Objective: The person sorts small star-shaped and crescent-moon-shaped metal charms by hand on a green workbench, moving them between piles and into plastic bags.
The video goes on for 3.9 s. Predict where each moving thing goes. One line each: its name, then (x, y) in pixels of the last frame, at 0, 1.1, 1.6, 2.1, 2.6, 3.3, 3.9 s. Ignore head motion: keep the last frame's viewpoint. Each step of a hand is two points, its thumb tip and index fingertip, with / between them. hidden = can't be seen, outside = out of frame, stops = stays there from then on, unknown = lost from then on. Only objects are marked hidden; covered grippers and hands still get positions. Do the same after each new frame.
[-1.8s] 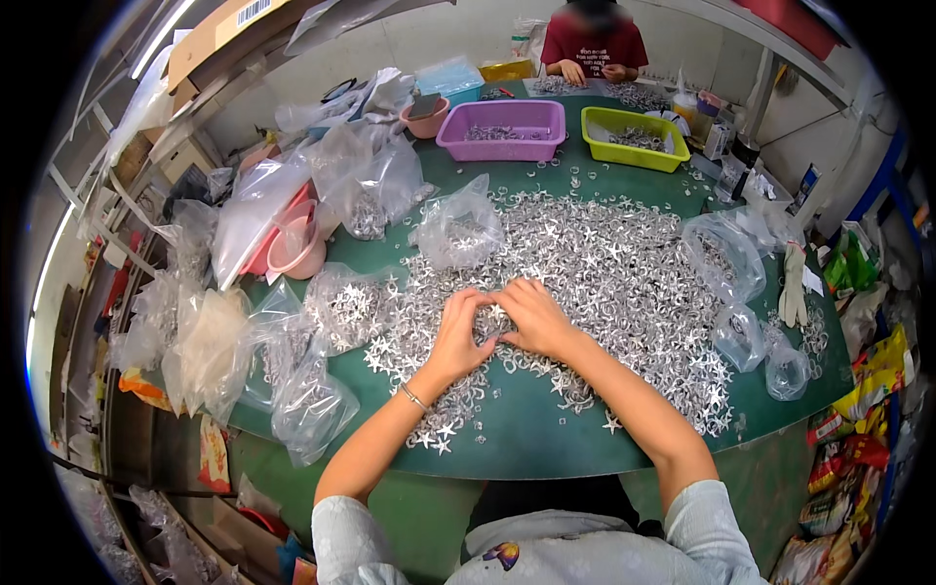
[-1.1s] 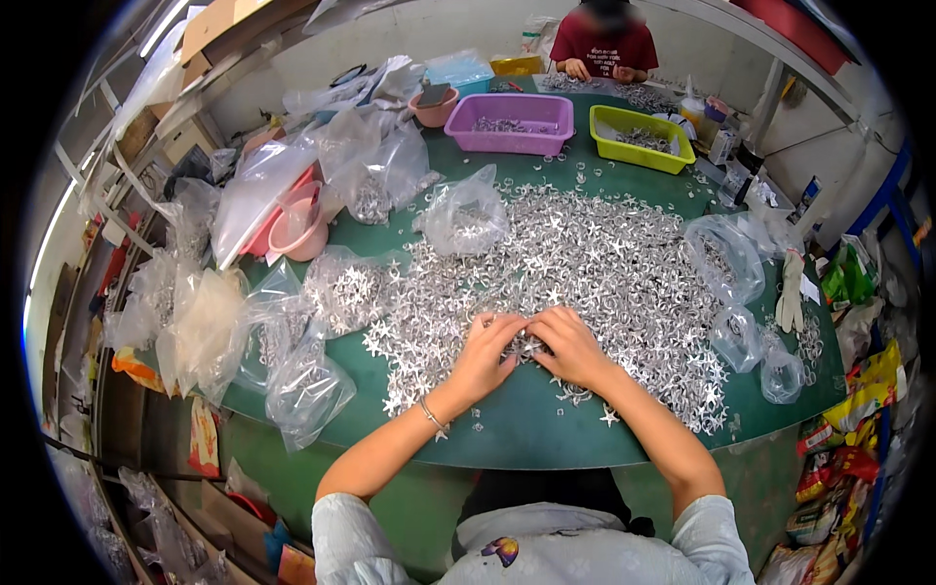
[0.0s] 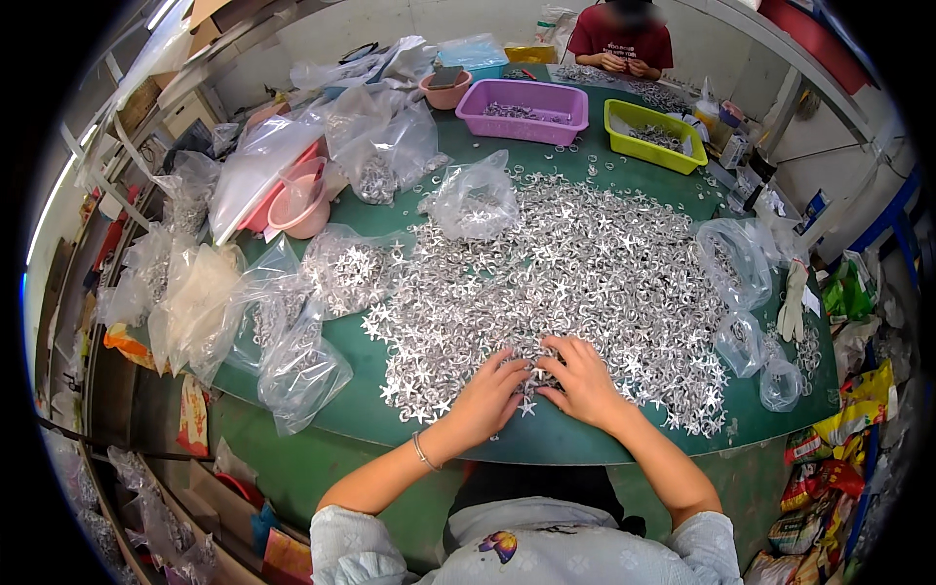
left hand: (519, 397)/(528, 377) (476, 381)/(475, 368) (474, 401)/(470, 381) (497, 438)/(501, 425) (521, 436)/(524, 420) (495, 415)/(501, 386) (491, 408)/(504, 382)
right hand: (544, 391)/(540, 364) (593, 396)/(592, 377) (639, 363)/(646, 349) (580, 392)/(582, 385) (579, 410)/(573, 401) (550, 409)/(552, 389) (537, 399)/(536, 372)

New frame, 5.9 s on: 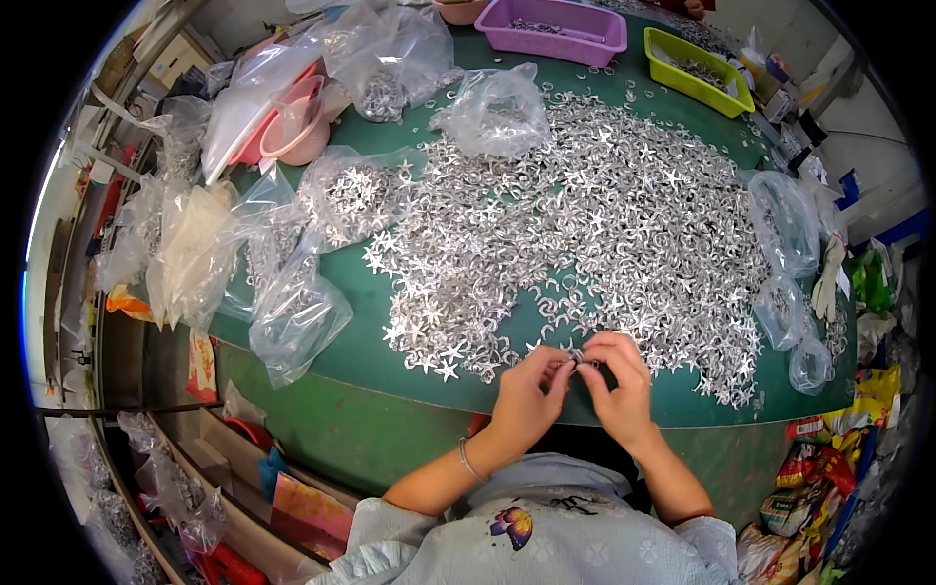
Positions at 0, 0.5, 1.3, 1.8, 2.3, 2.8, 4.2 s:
silver star charm: (575, 355) (577, 354) (577, 372) (575, 389) (576, 399) (579, 380) (573, 391)
silver crescent moon charm: (572, 355) (574, 354) (576, 376) (574, 392) (573, 402) (579, 383) (570, 391)
left hand: (570, 365)/(567, 356) (569, 366)/(574, 352) (569, 373)/(574, 376) (565, 382)/(569, 387) (563, 390)/(575, 388) (565, 380)/(580, 370) (575, 397)/(581, 377)
right hand: (585, 366)/(589, 358) (585, 363)/(585, 352) (584, 365)/(573, 361) (583, 391)/(576, 379) (581, 398)/(577, 387) (586, 381)/(576, 370) (584, 392)/(583, 389)

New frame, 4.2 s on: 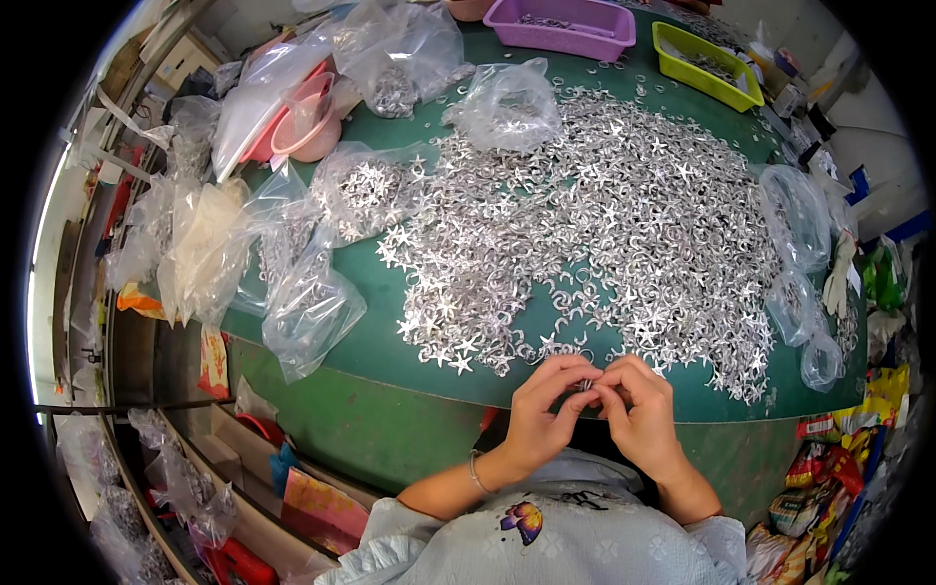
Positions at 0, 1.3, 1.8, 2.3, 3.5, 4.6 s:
silver star charm: (586, 385) (590, 376) (598, 382) (632, 366) (577, 376) hidden
silver crescent moon charm: (584, 385) (587, 379) (585, 383) (554, 351) hidden hidden
left hand: (588, 391)/(594, 371) (582, 384)/(591, 354) (590, 398)/(594, 364) (538, 350)/(541, 329) (563, 390)/(562, 362) (553, 380)/(574, 355)
right hand: (598, 386)/(597, 383) (609, 370)/(597, 367) (602, 386)/(603, 378) (645, 362)/(640, 370) (590, 362)/(593, 346) (598, 364)/(591, 342)

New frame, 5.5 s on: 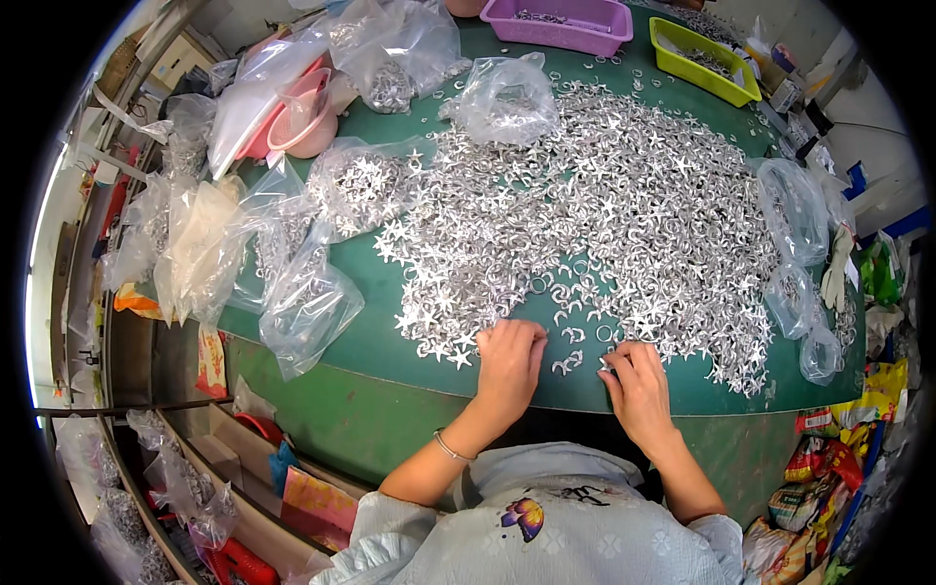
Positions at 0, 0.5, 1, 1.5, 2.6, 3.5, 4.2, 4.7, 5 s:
handful of silver crescent charms: (569, 355) (569, 355) (569, 355) (569, 355) (573, 362) (565, 363) (557, 366) (554, 367) (552, 373)
left hand: (538, 341)/(539, 330) (544, 306)/(555, 281) (541, 350)/(565, 315) (549, 332)/(575, 302) (548, 353)/(576, 329) (556, 377)/(552, 341) (489, 345)/(501, 328) (499, 349)/(500, 333) (547, 426)/(565, 429)
right hand: (605, 375)/(609, 359) (657, 283)/(664, 271) (592, 346)/(597, 315) (600, 324)/(596, 294) (593, 301)/(598, 287) (590, 357)/(596, 347) (589, 361)/(578, 336) (560, 390)/(553, 351) (550, 393)/(540, 353)

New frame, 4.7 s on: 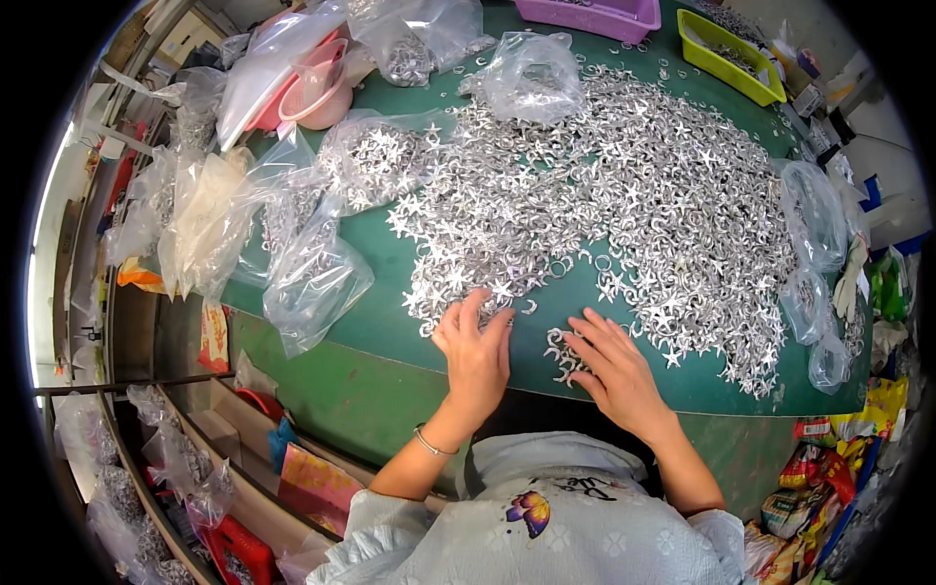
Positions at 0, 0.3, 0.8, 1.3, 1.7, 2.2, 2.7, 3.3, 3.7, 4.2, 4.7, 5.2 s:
handful of silver crescent charms: (566, 355) (563, 362) (545, 402) (419, 400) (262, 232) hidden hidden hidden hidden hidden hidden hidden
left hand: (510, 334)/(512, 318) (555, 415)/(573, 419) (546, 373)/(578, 377) (412, 365)/(428, 376) (230, 230)/(245, 222) (479, 339)/(471, 310) (507, 351)/(505, 317) (522, 361)/(522, 333) (488, 347)/(486, 320) (507, 328)/(505, 304) (513, 361)/(516, 329) (509, 359)/(527, 319)
right hand: (571, 380)/(566, 339) (560, 382)/(553, 340) (558, 438)/(541, 407) (597, 392)/(591, 385) (585, 380)/(578, 373) (497, 333)/(479, 294) (588, 309)/(583, 285) (568, 334)/(563, 311) (612, 314)/(603, 301) (563, 338)/(561, 319) (559, 360)/(550, 338) (575, 348)/(564, 334)

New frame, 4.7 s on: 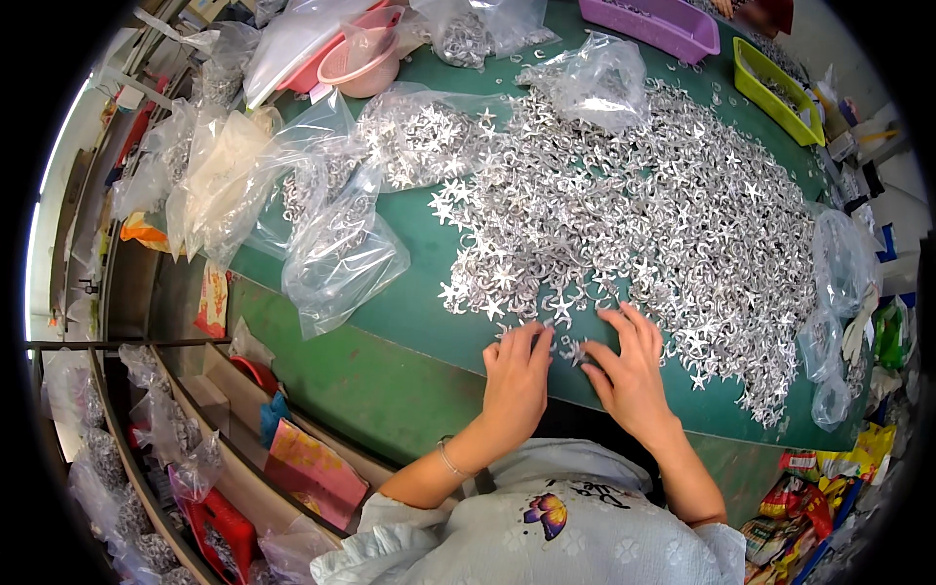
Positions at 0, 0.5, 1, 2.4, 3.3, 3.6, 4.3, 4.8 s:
left hand: (543, 365)/(553, 334) (541, 362)/(566, 325) (545, 375)/(558, 345) (532, 339)/(532, 323) (516, 350)/(527, 304) (516, 340)/(531, 300) (520, 354)/(546, 316) (507, 350)/(536, 312)
right hand: (590, 369)/(585, 347) (607, 359)/(599, 345) (601, 381)/(606, 365) (575, 333)/(575, 308) (572, 358)/(574, 320) (562, 325)/(568, 284) (571, 328)/(573, 293) (572, 327)/(576, 291)

